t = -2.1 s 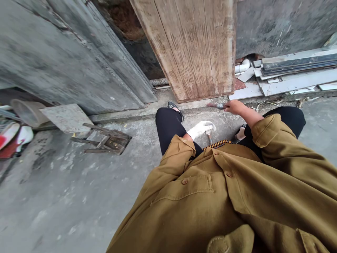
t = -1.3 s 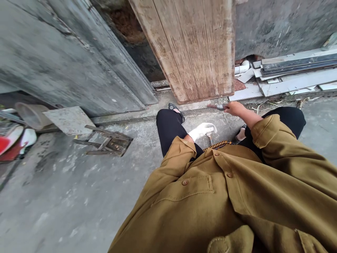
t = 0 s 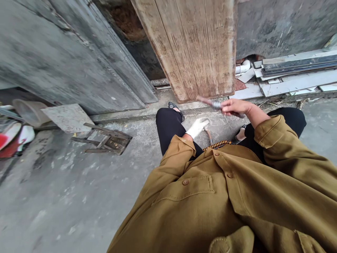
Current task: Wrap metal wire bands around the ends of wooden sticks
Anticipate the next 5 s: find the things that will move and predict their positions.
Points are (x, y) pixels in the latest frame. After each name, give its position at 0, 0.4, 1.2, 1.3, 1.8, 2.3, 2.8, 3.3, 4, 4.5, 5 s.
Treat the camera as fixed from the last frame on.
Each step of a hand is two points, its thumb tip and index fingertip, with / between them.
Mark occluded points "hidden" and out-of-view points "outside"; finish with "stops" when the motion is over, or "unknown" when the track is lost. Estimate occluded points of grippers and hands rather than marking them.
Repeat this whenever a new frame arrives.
wooden stick with wire band: (219, 105) (225, 127) (227, 121) (227, 130) (225, 105) (221, 120) (227, 127) (226, 94) (224, 95) (225, 132) (229, 95)
short curved wooden stick: (209, 136) (210, 136) (210, 137) (210, 136) (210, 138) (209, 136) (210, 137) (209, 133) (210, 132) (207, 128) (210, 137)
left hand: (211, 122)/(211, 124) (213, 125)/(212, 127) (213, 126)/(213, 128) (211, 123)/(211, 125) (217, 129)/(216, 132) (212, 122)/(211, 124) (212, 124)/(211, 126) (216, 127)/(215, 131) (216, 126)/(215, 130) (210, 120)/(210, 124) (214, 125)/(214, 129)
right hand: (222, 113)/(222, 114) (231, 128)/(231, 128) (232, 122)/(233, 121) (233, 133)/(234, 131) (225, 109)/(226, 109) (227, 123)/(226, 124) (233, 128)/(233, 127) (225, 99)/(224, 100) (223, 101)/(221, 104) (231, 134)/(231, 132) (228, 98)/(228, 99)

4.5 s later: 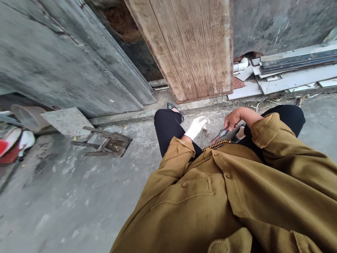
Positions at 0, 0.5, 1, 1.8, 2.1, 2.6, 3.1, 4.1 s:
wooden stick with wire band: (224, 131) (227, 93) (218, 120) (218, 114) (221, 108) (217, 111) (225, 126) (220, 129)
short curved wooden stick: (205, 128) (209, 137) (207, 137) (207, 138) (209, 138) (208, 138) (208, 138) hidden
left hand: (209, 120)/(209, 123) (213, 125)/(212, 129) (208, 119)/(208, 123) (211, 121)/(210, 125) (215, 127)/(214, 130) (212, 123)/(211, 126) (211, 125)/(211, 126) unknown
right hand: (230, 133)/(230, 131) (226, 97)/(226, 98) (226, 124)/(224, 124) (223, 120)/(221, 120) (224, 112)/(224, 109) (221, 117)/(219, 118) (231, 127)/(230, 125) (228, 131)/(227, 130)

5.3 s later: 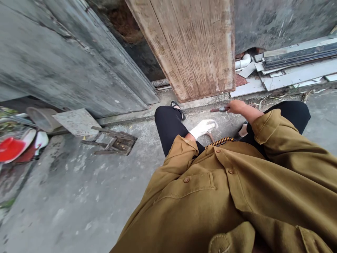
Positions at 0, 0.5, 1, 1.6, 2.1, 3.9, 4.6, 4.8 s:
wooden stick with wire band: (224, 109) (224, 95) (225, 128) (227, 116) (222, 98) (219, 112) (221, 130) (222, 100)
right hand: (229, 113)/(228, 112) (223, 101)/(223, 104) (232, 130)/(231, 128) (233, 117)/(232, 115) (223, 106)/(222, 107) (223, 118)/(223, 119) (227, 129)/(224, 129) (220, 104)/(220, 106)

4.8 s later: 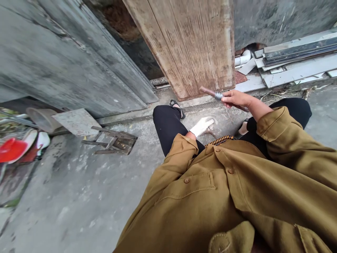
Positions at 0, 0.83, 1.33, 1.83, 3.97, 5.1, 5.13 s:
wooden stick with wire band: (222, 98) (219, 99) (221, 96) (219, 110) (219, 120) (217, 108) (217, 103)
right hand: (219, 102)/(219, 104) (216, 100)/(222, 103) (219, 100)/(220, 102) (220, 116)/(223, 116) (225, 122)/(227, 122) (218, 112)/(222, 115) (216, 106)/(219, 111)

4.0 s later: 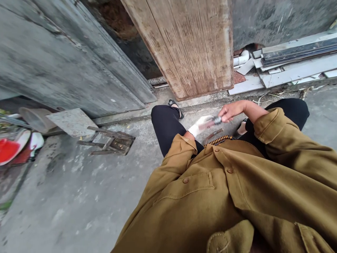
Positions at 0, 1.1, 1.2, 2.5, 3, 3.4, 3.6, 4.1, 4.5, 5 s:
wooden stick with wire band: (218, 120) (216, 108) (216, 103) (216, 125) (219, 105) (220, 127) (221, 98) (222, 113) (223, 93) (217, 116)
short curved wooden stick: hidden (214, 135) (215, 134) (211, 137) (204, 137) (205, 136) (206, 135) (205, 137) (210, 129) hidden
right hand: (224, 122)/(226, 123) (218, 112)/(221, 116) (215, 106)/(218, 111) (221, 126)/(226, 124) (220, 108)/(223, 106) (224, 129)/(228, 128) (219, 102)/(225, 106) (224, 115)/(226, 113) (220, 97)/(224, 100) (221, 119)/(224, 119)

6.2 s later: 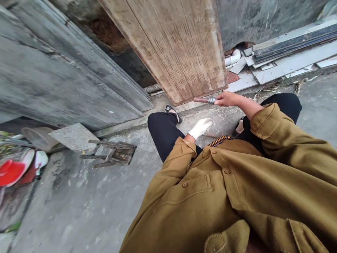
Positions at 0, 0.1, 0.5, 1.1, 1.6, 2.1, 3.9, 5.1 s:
wooden stick with wire band: (214, 100) (214, 103) (215, 122) (218, 111) (214, 96) (218, 125) (222, 103) (213, 108)
short curved wooden stick: (210, 136) (210, 135) (211, 135) (217, 133) (213, 127) (211, 136) stops
left hand: (214, 121)/(213, 123) (215, 124)/(214, 125) (210, 119)/(209, 122) (210, 124)/(210, 127) (213, 124)/(214, 127) (206, 116)/(206, 119) (207, 121)/(208, 121) (208, 114)/(207, 116)
right hand: (214, 104)/(217, 106) (215, 106)/(219, 106) (219, 124)/(223, 122) (220, 115)/(223, 113) (214, 98)/(217, 102) (222, 128)/(226, 125) (210, 98)/(217, 98) (210, 115)/(211, 113)

